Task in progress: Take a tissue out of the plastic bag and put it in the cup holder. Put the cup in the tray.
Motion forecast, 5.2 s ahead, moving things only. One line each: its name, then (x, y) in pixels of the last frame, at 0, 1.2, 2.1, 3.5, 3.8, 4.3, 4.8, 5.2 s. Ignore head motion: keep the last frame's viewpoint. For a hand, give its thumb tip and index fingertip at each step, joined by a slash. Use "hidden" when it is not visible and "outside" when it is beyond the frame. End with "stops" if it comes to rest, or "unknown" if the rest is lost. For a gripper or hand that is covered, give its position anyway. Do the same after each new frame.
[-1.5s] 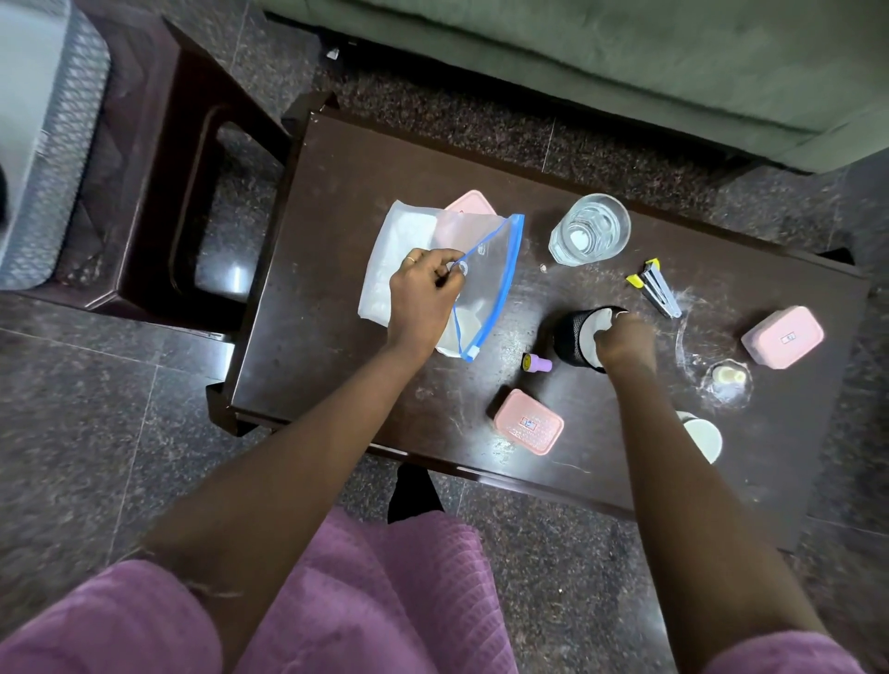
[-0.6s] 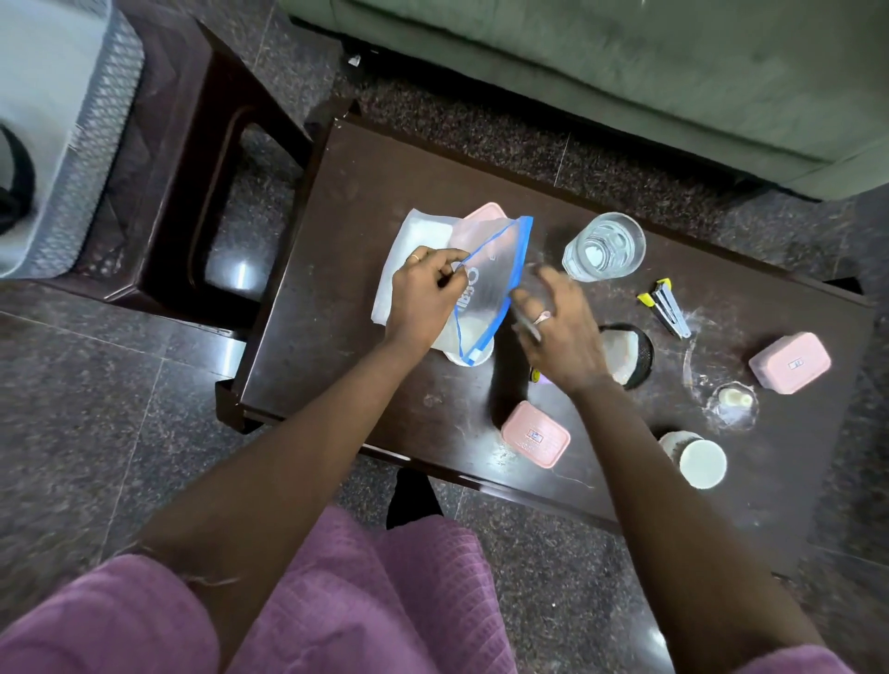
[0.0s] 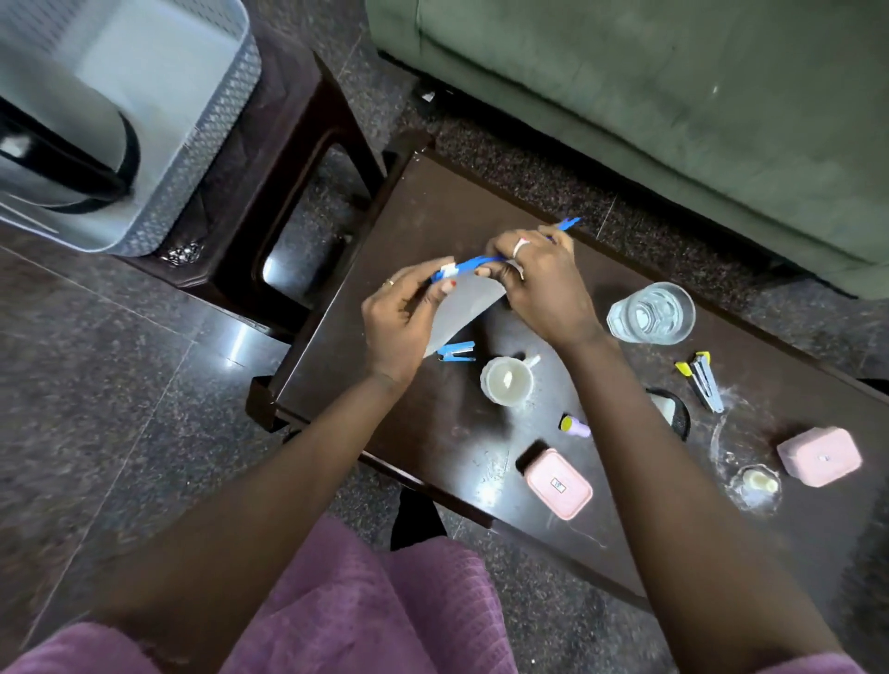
clear zip bag with tissues: (469, 295) (469, 272) (471, 303) (391, 311) (393, 311) (400, 304) stops
folded white tissue: (664, 409) (664, 409) (664, 409) (664, 409) (664, 409) (676, 393) (687, 379) (691, 335)
black mesh cup holder: (670, 414) (670, 414) (670, 414) (670, 414) (670, 414) (670, 414) (737, 394) (725, 344)
left hand: (446, 275)/(441, 259) (391, 211)/(395, 210) (420, 308)/(418, 274) (390, 335)/(357, 289) (443, 314)/(424, 267) (631, 353)/(646, 280) (659, 354)/(682, 283) (639, 342)/(655, 270)
right hand: (485, 261)/(493, 258) (561, 259)/(554, 271) (524, 317)/(538, 286) (448, 329)/(445, 301) (518, 314)/(517, 282) (603, 405)/(658, 384) (642, 391)/(703, 360) (651, 353)/(710, 314)

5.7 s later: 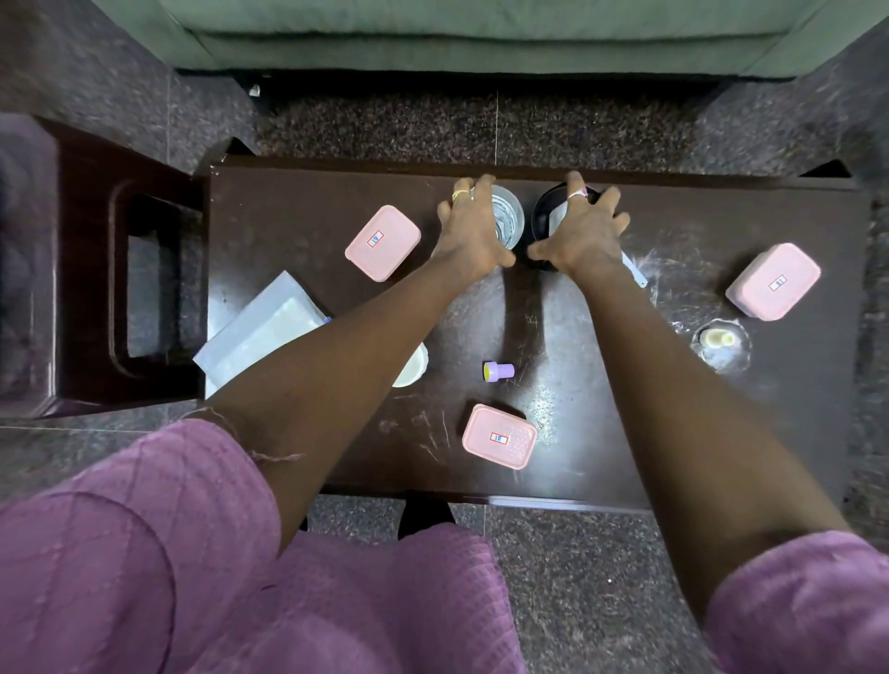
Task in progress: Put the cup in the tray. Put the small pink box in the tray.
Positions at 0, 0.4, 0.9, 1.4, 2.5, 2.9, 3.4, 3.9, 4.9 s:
white cup: (411, 366) (411, 366) (411, 366) (411, 366) (82, 234) outside outside outside hidden
white cup: (691, 420) (691, 420) (691, 420) (691, 420) (192, 229) outside outside outside hidden
left hand: (510, 261)/(486, 177) (512, 257)/(485, 178) (507, 266)/(461, 179) (448, 353)/(403, 298) (111, 246)/(79, 223) outside outside outside (340, 263)/(318, 218)
right hand: (529, 252)/(574, 174) (525, 256)/(572, 181) (518, 273)/(575, 183) (602, 382)/(664, 357) (175, 259)/(159, 205) outside outside outside (365, 271)/(377, 250)

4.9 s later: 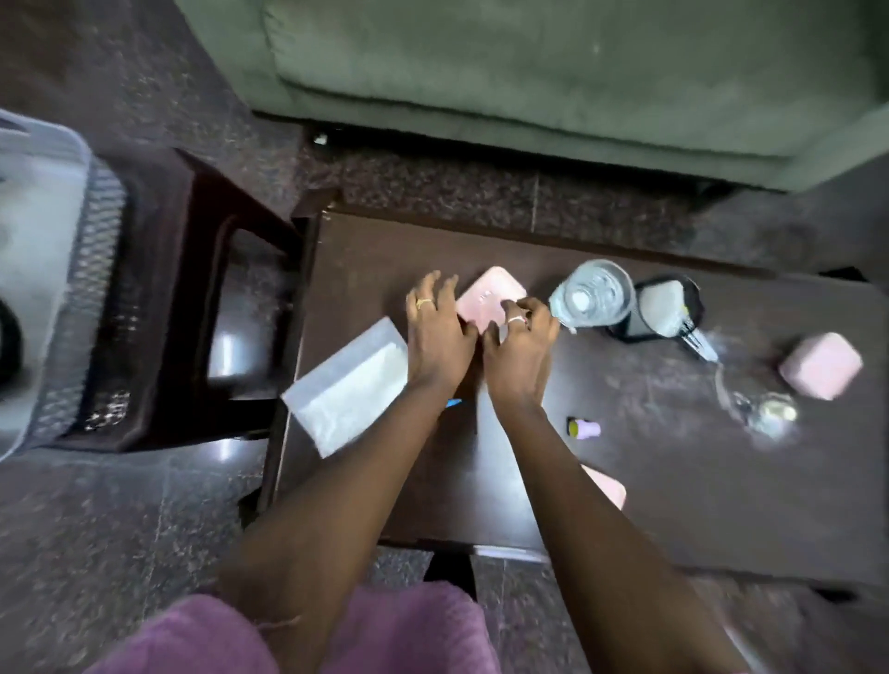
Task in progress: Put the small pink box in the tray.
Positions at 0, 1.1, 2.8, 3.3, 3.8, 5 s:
small pink box: (489, 299) (481, 289) outside outside stops
small pink box: (606, 488) (520, 435) (20, 177) (46, 180) stops
small pink box: (822, 366) (822, 366) (822, 366) (822, 366) (822, 366) (795, 263)
left hand: (466, 318)/(449, 274) (480, 322)/(454, 275) outside (324, 284)/(330, 250) (716, 394)/(719, 387) (784, 270)/(764, 237)
right hand: (491, 328)/(501, 309) (500, 453)/(513, 415) (21, 187)/(10, 149) (381, 305)/(383, 289) (732, 407)/(726, 398) (773, 283)/(818, 266)

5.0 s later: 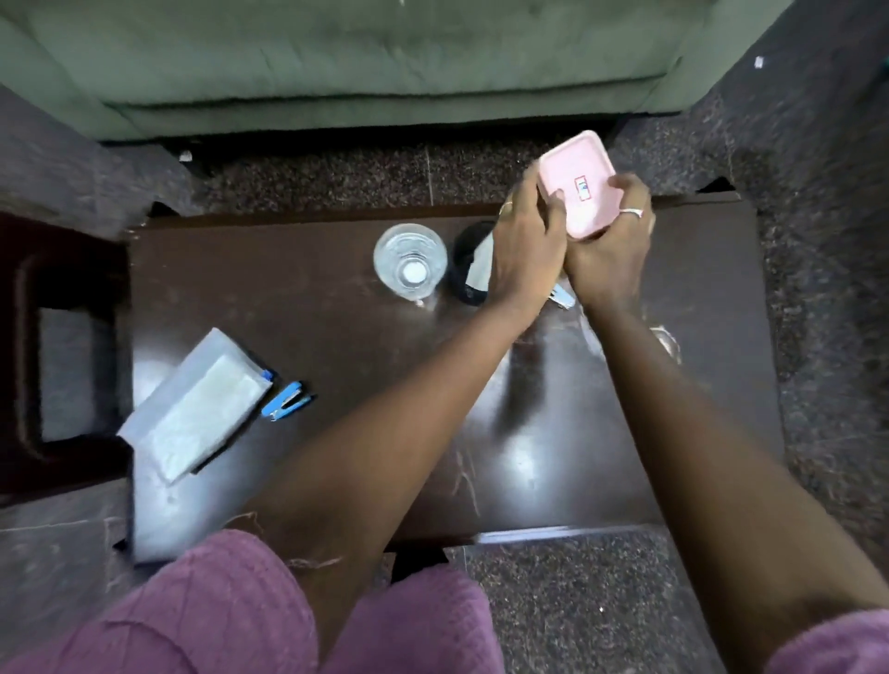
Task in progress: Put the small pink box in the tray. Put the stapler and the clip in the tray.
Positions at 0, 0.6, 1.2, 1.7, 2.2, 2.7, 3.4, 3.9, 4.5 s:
small pink box: (581, 185) outside outside outside stops
small blue stapler: (286, 402) (286, 402) (286, 402) (286, 402) (286, 402) (313, 390) (344, 368) (31, 358) hidden
yellow and silver stapler: (561, 295) (561, 295) (561, 295) (561, 295) (561, 295) (561, 295) (494, 342) (90, 309) outside
left hand: (551, 194)/(533, 163) outside outside outside (256, 396)/(241, 363) (314, 403)/(298, 378) (353, 371)/(340, 349) (52, 355)/(28, 336) outside
right hand: (554, 211)/(604, 183) outside outside outside (316, 381)/(317, 363) (554, 317)/(557, 302) (484, 354)/(503, 357) (84, 331)/(104, 272) outside

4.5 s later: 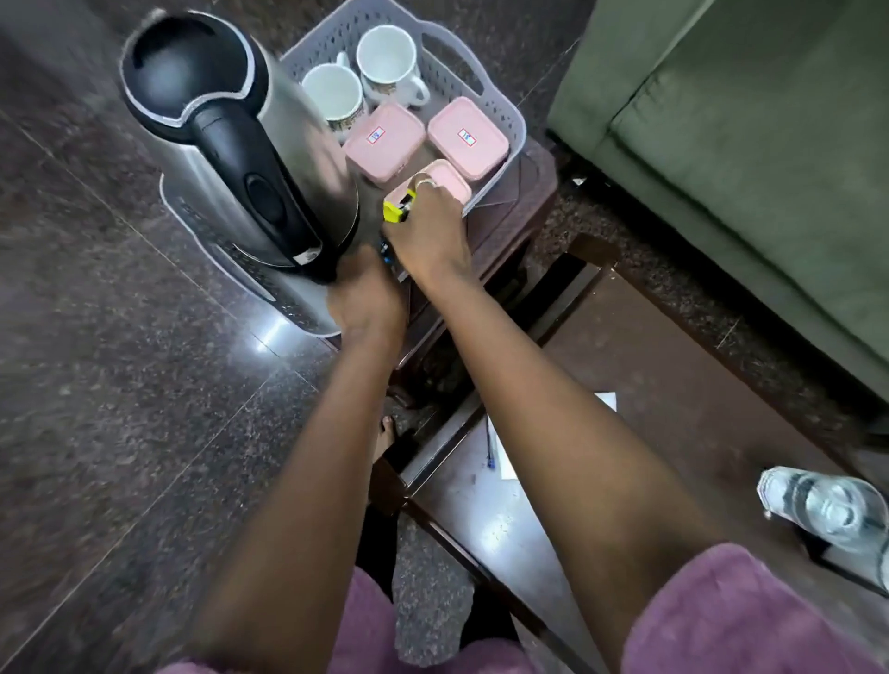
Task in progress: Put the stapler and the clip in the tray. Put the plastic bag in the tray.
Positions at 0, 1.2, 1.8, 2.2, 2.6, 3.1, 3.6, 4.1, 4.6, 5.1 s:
clear zip bag with tissues: (507, 449) (507, 449) (507, 449) (507, 449) (507, 449) (507, 449) (507, 449) (507, 449) (544, 434) (547, 331)
yellow and silver stapler: (400, 208) hidden hidden hidden hidden (374, 267) stops
small purple bottle: (722, 613) (722, 613) (707, 587) (750, 587) (680, 529) (435, 306) (357, 248) (344, 263) stops
small cream bottle: outside outside outside outside (737, 562) (489, 319) (380, 237) (375, 206) stops
left hand: (372, 261)/(365, 263) (629, 558)/(590, 514) (721, 607)/(717, 590) (775, 609)/(770, 590) (701, 548)/(692, 525) (451, 313)/(436, 287) (356, 248)/(340, 226) (480, 380)/(482, 356) (506, 424)/(484, 410) (495, 280)/(485, 266)
right hand: (390, 218)/(402, 204) (681, 545)/(676, 542) outside outside (749, 582)/(750, 566) (498, 345)/(506, 326) (377, 236)/(391, 241) (576, 397)/(590, 390) (603, 441)/(618, 433) (592, 362)/(599, 358)

